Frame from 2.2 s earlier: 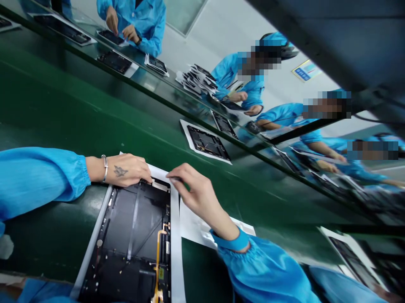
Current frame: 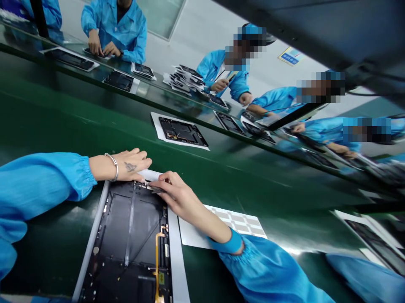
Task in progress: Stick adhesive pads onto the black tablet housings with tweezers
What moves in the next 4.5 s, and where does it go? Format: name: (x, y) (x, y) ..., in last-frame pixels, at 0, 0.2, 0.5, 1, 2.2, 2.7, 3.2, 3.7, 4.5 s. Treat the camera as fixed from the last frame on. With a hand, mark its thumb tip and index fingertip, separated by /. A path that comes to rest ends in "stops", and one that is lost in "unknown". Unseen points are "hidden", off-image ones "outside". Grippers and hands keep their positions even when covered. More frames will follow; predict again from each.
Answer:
black tweezers: (158, 190) (160, 191) (210, 219) (193, 210) (251, 204) (230, 218) (226, 213) (250, 214) (175, 172)
black tablet housing on white liner: (130, 244) (130, 240) (126, 167) (87, 96) (30, 86) stops
black tablet housing on white liner: (182, 131) (182, 131) (182, 131) (182, 131) (149, 216) (132, 245) stops
white sheet of adhesive pads: (220, 229) (220, 229) (221, 228) (219, 219) (238, 227) (221, 232) (219, 230) (212, 231) (212, 230)
small adhesive pad: hidden hidden hidden hidden hidden hidden (204, 225) (221, 218) (157, 183)
left hand: (141, 179)/(142, 171) (139, 177)/(136, 175) (111, 120)/(109, 124) (90, 92)/(94, 88) (124, 268)/(144, 275) (187, 248)/(204, 239) (192, 247)/(206, 243) (189, 246)/(206, 243) (140, 179)/(142, 182)
right hand: (161, 191)/(146, 187) (164, 189)/(150, 186) (212, 218)/(198, 212) (196, 211)/(182, 206) (254, 203)/(227, 197) (228, 214)/(217, 217) (220, 211)/(215, 217) (252, 209)/(238, 215) (172, 164)/(172, 179)

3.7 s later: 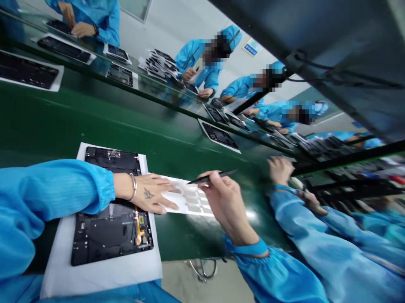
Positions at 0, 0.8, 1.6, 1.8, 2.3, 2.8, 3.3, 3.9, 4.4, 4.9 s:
black tweezers: (209, 178) (149, 151) (149, 152) (149, 152) (149, 152) (149, 151) (147, 152) (141, 158) (151, 154) (156, 155)
small adhesive pad: (188, 185) (135, 163) (133, 164) (133, 164) (133, 164) (133, 165) (132, 164) (129, 164) (132, 164) (134, 165)
left hand: (165, 214)/(179, 209) (119, 161)/(121, 165) (119, 161)/(121, 165) (120, 162)/(121, 166) (120, 162)/(121, 166) (118, 163)/(124, 166) (117, 163)/(123, 166) (118, 163)/(121, 166) (116, 163)/(122, 166) (117, 164)/(130, 166)
right hand: (209, 173)/(201, 180) (146, 143)/(148, 158) (145, 145)/(146, 161) (145, 145)/(146, 161) (144, 146)/(145, 161) (143, 145)/(145, 160) (140, 148)/(138, 155) (132, 157)/(130, 162) (143, 152)/(141, 158) (150, 152)/(148, 159)

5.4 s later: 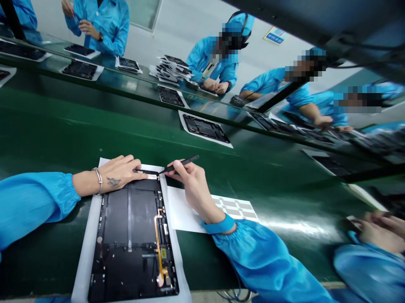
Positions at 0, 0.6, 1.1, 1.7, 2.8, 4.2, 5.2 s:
black tweezers: (178, 165) (177, 166) (176, 167) (177, 167) (141, 177) (158, 173) (153, 175)
left hand: (132, 175)/(147, 176) (133, 175)/(148, 176) (133, 176)/(148, 177) (138, 175)/(154, 176) (129, 169)/(149, 155) (128, 170)/(145, 168) (127, 166)/(136, 159)
right hand: (173, 160)/(170, 170) (172, 161)/(167, 168) (170, 162)/(167, 168) (164, 163)/(159, 166) (148, 176)/(143, 179) (153, 174)/(151, 178) (154, 175)/(143, 176)

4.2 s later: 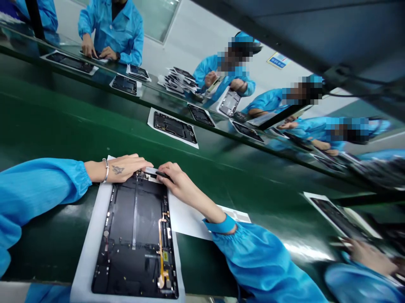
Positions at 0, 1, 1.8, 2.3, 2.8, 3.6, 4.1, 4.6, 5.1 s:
black tweezers: (163, 175) (158, 177) (206, 179) (184, 169) (186, 167) (210, 201) (329, 246) (278, 220) (252, 217)
black tablet housing on white liner: (137, 233) (137, 233) (116, 98) (80, 82) (67, 83) (67, 83) (67, 83) hidden hidden
black tablet housing on white liner: (174, 128) (174, 128) (174, 128) (174, 128) (167, 149) (146, 214) (140, 219) stops
white sheet of adhesive pads: (206, 219) (206, 219) (222, 189) (213, 159) (211, 159) (196, 186) (226, 214) (249, 239) (236, 228)
left hand: (134, 169)/(150, 170) (133, 166)/(142, 160) (85, 73)/(83, 73) (106, 77)/(100, 71) unknown
right hand: (158, 176)/(155, 180) (159, 177)/(148, 176) (204, 176)/(190, 175) (187, 173)/(179, 161) (190, 170)/(183, 160) (214, 205)/(203, 193) (309, 239)/(285, 218) (281, 219)/(258, 211) (249, 211)/(237, 215)

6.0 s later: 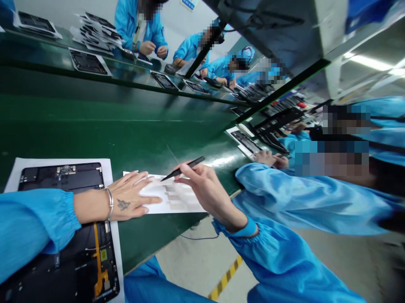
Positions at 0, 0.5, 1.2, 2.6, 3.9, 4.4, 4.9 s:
black tweezers: (183, 169) (157, 156) (101, 160) (103, 161) (105, 160) (92, 170) (91, 172)
small adhesive pad: (159, 181) (126, 176) (85, 179) (87, 179) (86, 179) (81, 180) (78, 181)
left hand: (146, 209)/(160, 201) (95, 164)/(93, 164) (70, 181)/(76, 183) (74, 181)/(78, 183) (66, 183)/(80, 182) stops
right hand: (182, 166)/(177, 172) (148, 149)/(144, 160) (93, 155)/(102, 170) (95, 157)/(103, 169) (95, 158)/(99, 164) (81, 172)/(82, 177) (79, 175)/(80, 179)

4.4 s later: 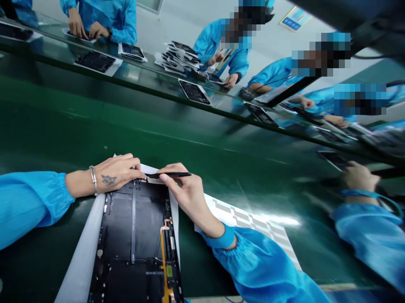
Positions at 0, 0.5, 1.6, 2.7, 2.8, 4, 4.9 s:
black tweezers: (169, 175) (169, 177) (178, 201) (186, 178) (188, 177) (189, 173) (178, 205)
left hand: (135, 176)/(143, 179) (135, 176)/(144, 179) (137, 176)/(146, 180) (140, 177)/(150, 180) (142, 178)/(153, 179) (134, 176)/(149, 182) (136, 178)/(149, 183)
right hand: (160, 173)/(154, 177) (159, 176)/(154, 178) (167, 197)/(161, 192) (179, 174)/(176, 179) (180, 174)/(177, 179) (183, 167)/(185, 183) (169, 202)/(159, 193)

